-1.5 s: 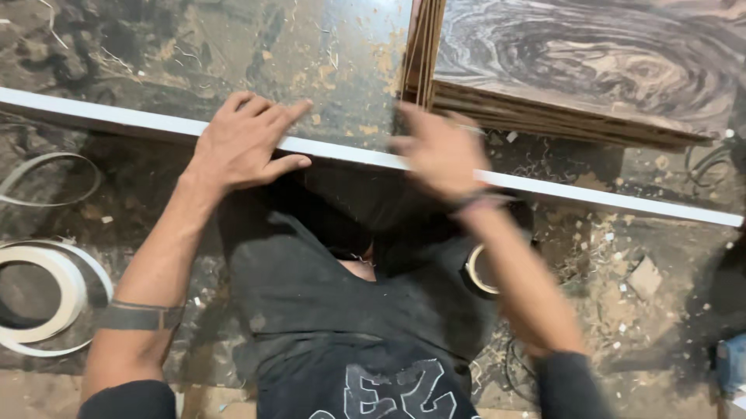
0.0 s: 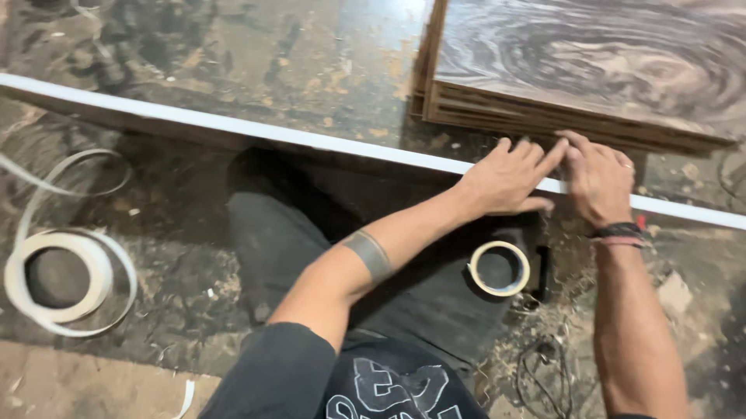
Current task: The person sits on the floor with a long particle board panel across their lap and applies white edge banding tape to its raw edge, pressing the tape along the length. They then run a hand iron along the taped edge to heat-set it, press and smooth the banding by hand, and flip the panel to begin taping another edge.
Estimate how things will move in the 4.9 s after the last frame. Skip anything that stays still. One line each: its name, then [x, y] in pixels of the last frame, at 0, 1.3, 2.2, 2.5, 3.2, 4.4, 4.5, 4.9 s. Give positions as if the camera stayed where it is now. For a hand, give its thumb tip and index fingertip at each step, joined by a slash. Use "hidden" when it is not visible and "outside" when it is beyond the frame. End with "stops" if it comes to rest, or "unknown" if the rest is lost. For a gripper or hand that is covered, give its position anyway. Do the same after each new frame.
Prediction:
long wood-grain panel with white edge: [361, 161] [378, 159] [534, 190] [576, 202] [590, 206] [476, 178] [515, 185] [543, 191]
metal hand iron with black handle: [536, 277] [536, 277] [536, 277] [536, 277] [612, 285] [526, 164] [575, 173] [621, 181]
left hand: [550, 209]/[562, 140] [287, 151]/[277, 111] [474, 173]/[472, 151] [489, 182]/[485, 164] [482, 177]/[475, 163] [414, 160]/[410, 146] [414, 161]/[409, 147] [415, 166]/[409, 151]
right hand: [572, 152]/[561, 135] [561, 129]/[564, 142] [594, 197]/[620, 159] [603, 226]/[633, 224] [636, 266]/[644, 266] [553, 135]/[554, 128] [609, 145]/[608, 139] [660, 157]/[664, 154]

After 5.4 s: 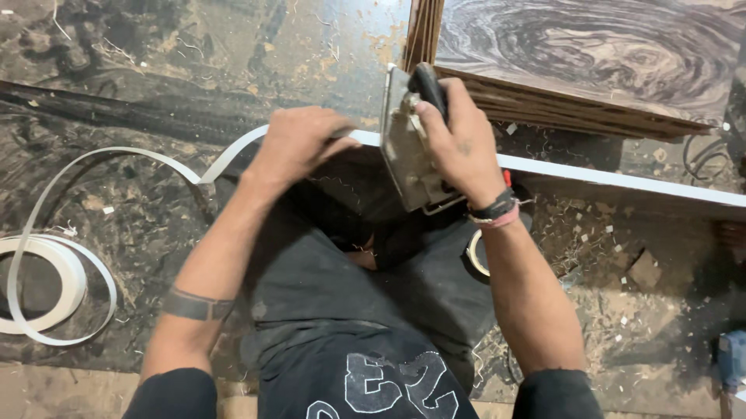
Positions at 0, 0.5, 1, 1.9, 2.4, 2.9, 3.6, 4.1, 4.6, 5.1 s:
long wood-grain panel with white edge: [530, 180] [523, 175] [476, 170] [497, 184] [505, 184] [506, 183] [496, 181] [545, 195] [454, 174] [528, 189]
metal hand iron with black handle: [417, 140] [575, 163] [533, 155] [328, 126] [324, 128] [324, 127] [325, 128] [429, 143] [516, 158] [414, 142]
roll of white edge banding tape: [35, 283] [35, 283] [35, 283] outside outside [2, 291] [22, 283] stops
left hand: [357, 145]/[350, 127] [324, 139]/[321, 119] [329, 137]/[323, 123] [310, 119]/[304, 121] [313, 116]/[304, 119] [306, 110]/[299, 106] [251, 123]/[243, 92] [307, 128]/[305, 110] [360, 122]/[360, 99] [292, 131]/[293, 115]
right hand: [422, 103]/[432, 94] [606, 142]/[607, 135] [563, 131]/[563, 127] [341, 73]/[354, 65] [345, 73]/[355, 73] [341, 73]/[352, 69] [332, 74]/[348, 71] [454, 100]/[460, 104] [549, 123]/[550, 124] [421, 101]/[433, 87]

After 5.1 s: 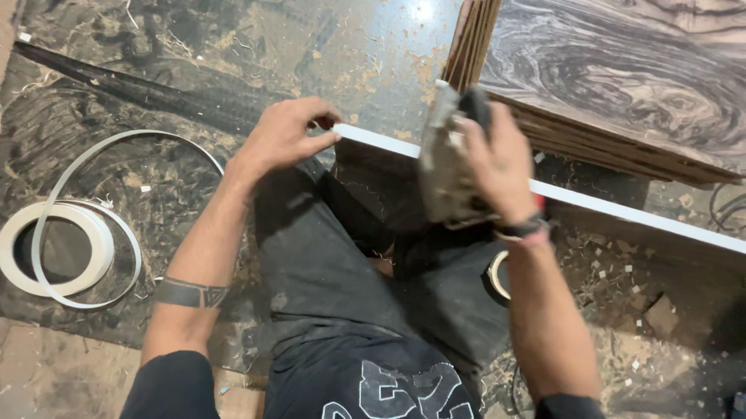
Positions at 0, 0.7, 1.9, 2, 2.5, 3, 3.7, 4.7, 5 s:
long wood-grain panel with white edge: [559, 215] [537, 198] [548, 206] [565, 216] [545, 213] [532, 205] [533, 204] [441, 171] [417, 166]
metal hand iron with black handle: [455, 157] [587, 199] [547, 290] stops
left hand: [335, 135]/[337, 120] [331, 139]/[332, 123] [331, 127]/[342, 128] [335, 127]/[345, 131] [318, 91]/[334, 95] [423, 119]/[386, 121] [373, 162]/[372, 138] [396, 122]/[387, 88] [521, 182]/[498, 162]
right hand: [463, 120]/[475, 109] [610, 177]/[618, 170] [579, 162]/[583, 150] [485, 153]/[497, 118] [416, 99]/[417, 71] [626, 172]/[613, 177] [580, 171]/[583, 180] [582, 174]/[577, 187] [579, 176]/[579, 187]

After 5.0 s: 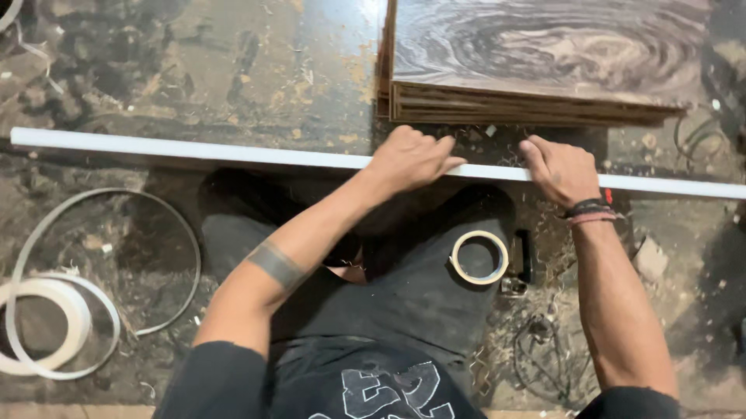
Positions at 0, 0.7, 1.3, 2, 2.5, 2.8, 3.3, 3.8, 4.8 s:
long wood-grain panel with white edge: [361, 169] [303, 165] [317, 172] [311, 164] [369, 168] [309, 168] [331, 171] [289, 167] [299, 161]
dark flat scraper blade: hidden hidden hidden hidden [423, 143] [314, 106] [323, 109] [470, 113] [426, 98]
left hand: [467, 162]/[442, 147] [228, 131]/[227, 133] [381, 210]/[381, 196] [409, 244]/[456, 233] [391, 147]/[419, 136] [372, 150]/[404, 152] [401, 163]/[402, 159] [532, 166]/[530, 166] [417, 101]/[425, 86]
right hand: [524, 144]/[530, 154] [565, 151]/[564, 162] [561, 156]/[560, 169] [620, 147]/[585, 165] [632, 162]/[585, 163] [633, 163]/[585, 159] [630, 168]/[579, 164] [623, 167]/[573, 162] [471, 122]/[493, 89]

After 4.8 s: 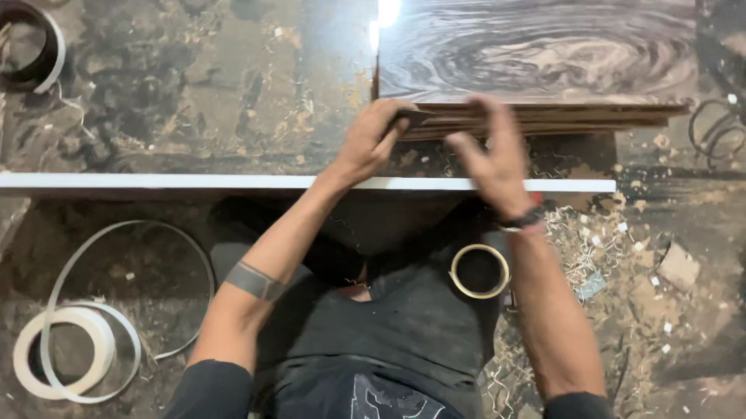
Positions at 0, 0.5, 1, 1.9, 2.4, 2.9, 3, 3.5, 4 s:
long wood-grain panel with white edge: [297, 186] [320, 189] [340, 192] [336, 192] [310, 191] [318, 188] stops
dark flat scraper blade: [414, 119] [476, 118] [564, 153] [584, 135] [553, 136] [551, 137] [555, 132] [531, 140] hidden
left hand: [405, 122]/[412, 108] [311, 196]/[299, 177] [403, 203]/[386, 189] [410, 203]/[393, 186] [386, 200]/[369, 185] [347, 195]/[331, 178] [349, 194]/[333, 177] [350, 195]/[332, 180] [299, 192]/[267, 174]
right hand: [459, 138]/[476, 105] [479, 127]/[462, 113] [544, 187]/[516, 175] [516, 175]/[493, 173] [487, 177]/[464, 173] [487, 178]/[464, 171] [487, 171]/[461, 167] [461, 174]/[438, 171] [493, 189]/[472, 165]

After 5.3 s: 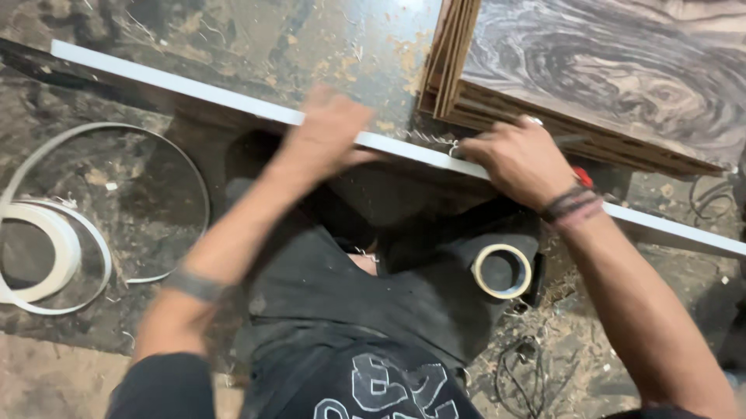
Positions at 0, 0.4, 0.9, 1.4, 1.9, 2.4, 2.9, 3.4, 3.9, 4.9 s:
long wood-grain panel with white edge: [402, 158] [391, 155] [392, 156] [319, 137] [347, 148] [333, 142] [315, 137] [427, 166] [571, 212] [566, 212]
dark flat scraper blade: [565, 140] [559, 139] [559, 132] [373, 67] [367, 76] [309, 48] [185, 49] [443, 132] [528, 208] hidden
left hand: [376, 158]/[361, 125] [190, 115]/[160, 79] [139, 70]/[52, 20] [134, 51]/[78, 25] [127, 59]/[81, 27] [114, 59]/[84, 25] [94, 55]/[66, 24] [98, 33]/[132, 53] [348, 118]/[366, 132] [356, 107]/[354, 99]
right hand: [484, 156]/[466, 154] [485, 160]/[462, 154] [476, 157]/[459, 153] [302, 97]/[290, 103] [279, 95]/[278, 94] [228, 75]/[224, 77] [182, 46]/[184, 43] [441, 133]/[441, 125] [519, 207]/[520, 195] [474, 279]/[477, 270]

